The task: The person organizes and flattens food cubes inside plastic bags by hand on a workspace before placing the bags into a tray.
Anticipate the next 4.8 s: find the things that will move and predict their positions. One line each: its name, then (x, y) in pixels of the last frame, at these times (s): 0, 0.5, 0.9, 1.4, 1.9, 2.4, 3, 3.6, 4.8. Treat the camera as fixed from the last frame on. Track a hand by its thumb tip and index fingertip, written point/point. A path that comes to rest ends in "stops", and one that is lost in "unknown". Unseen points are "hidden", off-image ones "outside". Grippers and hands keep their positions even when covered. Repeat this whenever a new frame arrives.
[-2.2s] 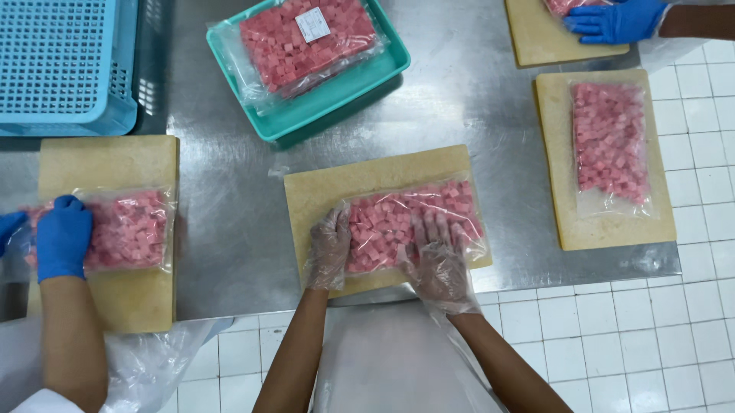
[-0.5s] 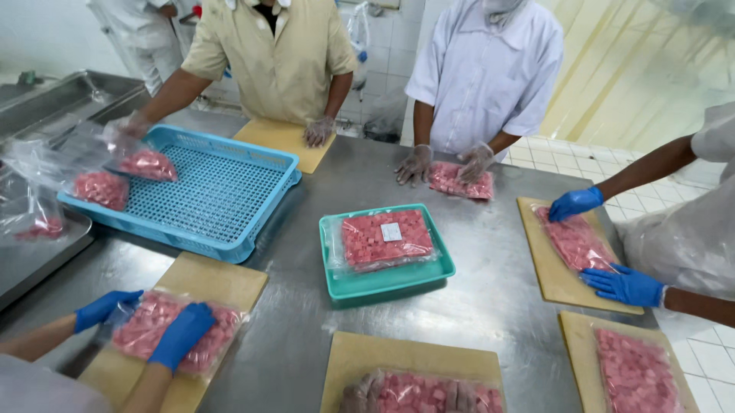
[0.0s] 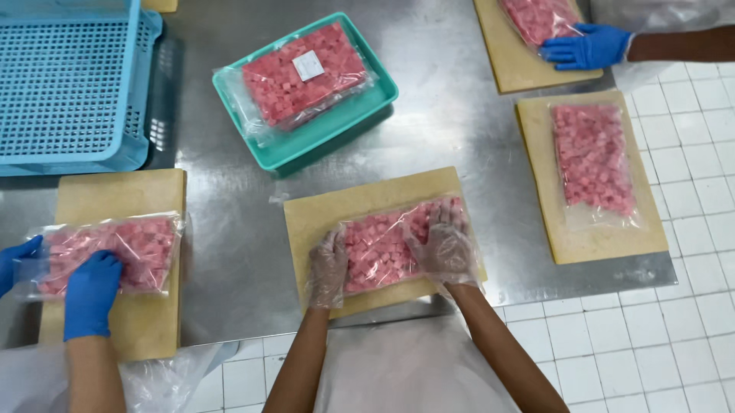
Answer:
right hand: (404, 237)/(436, 202) (428, 223)/(430, 209) (461, 225)/(449, 228) (432, 233)/(439, 208) (400, 225)/(419, 199) (389, 234)/(415, 204) (366, 249)/(373, 221) (341, 269)/(364, 230) (329, 275)/(349, 222)

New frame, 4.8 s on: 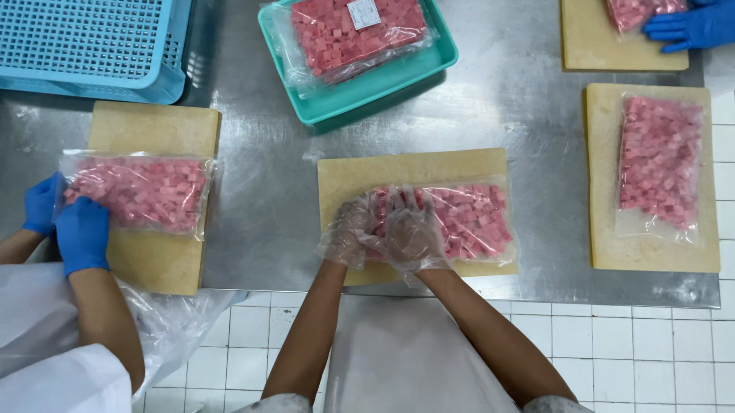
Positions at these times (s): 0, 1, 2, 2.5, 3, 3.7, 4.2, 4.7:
left hand: (385, 195)/(381, 203) (365, 229)/(353, 229) (374, 218)/(368, 224) (373, 225)/(361, 224) (377, 233)/(371, 227) (371, 219)/(370, 228) (373, 212)/(366, 218) (365, 194)/(360, 202)
right hand: (361, 245)/(389, 194) (366, 268)/(382, 223) (393, 249)/(376, 225) (388, 283)/(399, 234) (393, 280)/(410, 240) (384, 264)/(399, 214) (392, 266)/(402, 218) (388, 251)/(390, 217)

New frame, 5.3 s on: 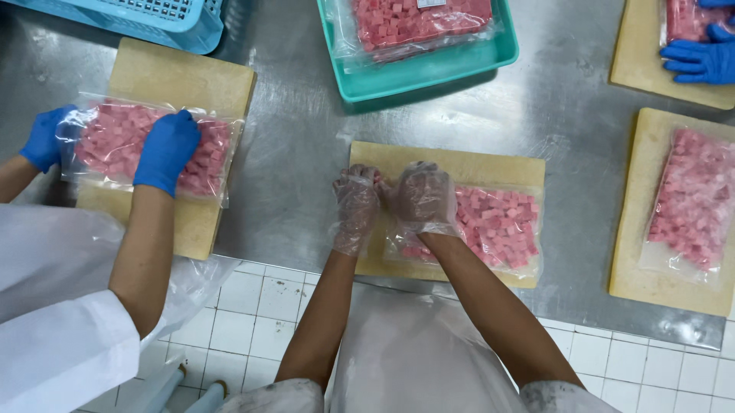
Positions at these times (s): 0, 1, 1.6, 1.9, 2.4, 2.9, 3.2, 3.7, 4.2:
left hand: (379, 183)/(376, 180) (400, 224)/(404, 215) (376, 204)/(382, 191) (396, 201)/(390, 182) (391, 222)/(395, 184) (399, 220)/(396, 188) stops
right hand: (387, 197)/(387, 174) (402, 186)/(403, 173) (398, 217)/(393, 200) (401, 229)/(392, 201) (403, 245)/(409, 201) (397, 254)/(409, 209) (400, 258)/(410, 215) (406, 243)/(412, 205) (420, 248)/(414, 216)

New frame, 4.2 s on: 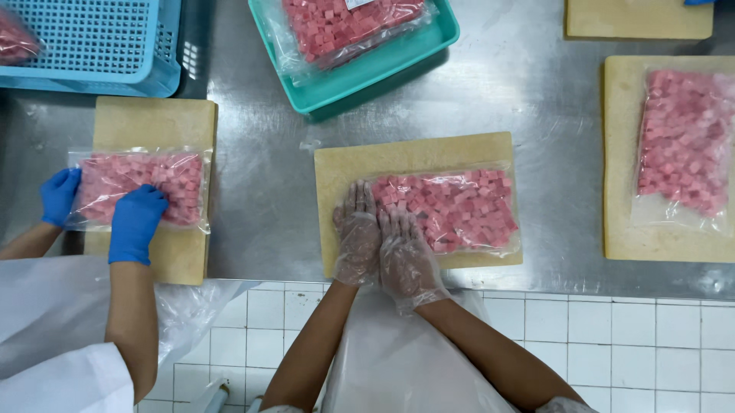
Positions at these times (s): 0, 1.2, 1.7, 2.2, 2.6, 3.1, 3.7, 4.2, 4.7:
right hand: (391, 241)/(380, 211) (390, 262)/(396, 199) (387, 269)/(378, 207) (390, 254)/(389, 204) (389, 266)/(399, 194) (402, 240)/(399, 199) (409, 233)/(396, 198) (399, 225)/(387, 198) (396, 233)/(387, 200)

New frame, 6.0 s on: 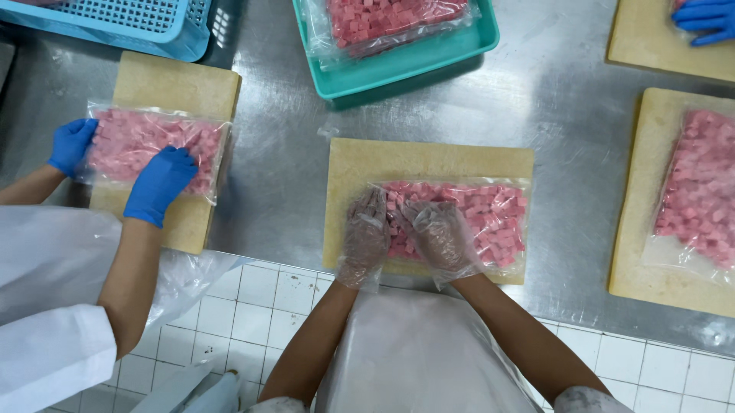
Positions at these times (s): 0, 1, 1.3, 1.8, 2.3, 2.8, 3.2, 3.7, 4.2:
left hand: (387, 226)/(385, 195) (383, 228)/(390, 201) (370, 212)/(366, 189) (381, 220)/(375, 185) (390, 219)/(377, 183) (388, 213)/(380, 182) (387, 223)/(379, 193) (384, 220)/(382, 188) (376, 211)/(358, 206)
right hand: (411, 226)/(414, 218) (399, 238)/(394, 216) (404, 219)/(392, 202) (406, 218)/(388, 204) (430, 181)/(417, 172) (433, 195)/(420, 190) (439, 199)/(424, 188) (437, 205)/(423, 193) (427, 217)/(418, 208)

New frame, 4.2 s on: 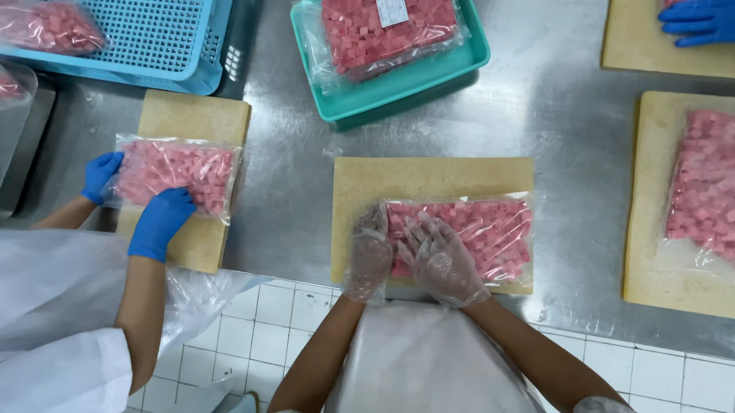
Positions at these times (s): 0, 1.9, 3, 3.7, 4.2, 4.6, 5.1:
clear plastic bag of pink food cubes: (454, 239) (454, 232) (450, 227) stops
left hand: (384, 221)/(366, 216) (385, 240)/(385, 206) (382, 232)/(382, 199) (381, 232)/(379, 195) (377, 232)/(378, 196) (381, 228)/(379, 193) (388, 230)/(380, 200)
right hand: (430, 223)/(420, 215) (429, 215)/(420, 211) (423, 242)/(432, 210) (426, 232)/(446, 200) (439, 216)/(444, 198) (478, 197)/(464, 191) (453, 234)/(432, 221)

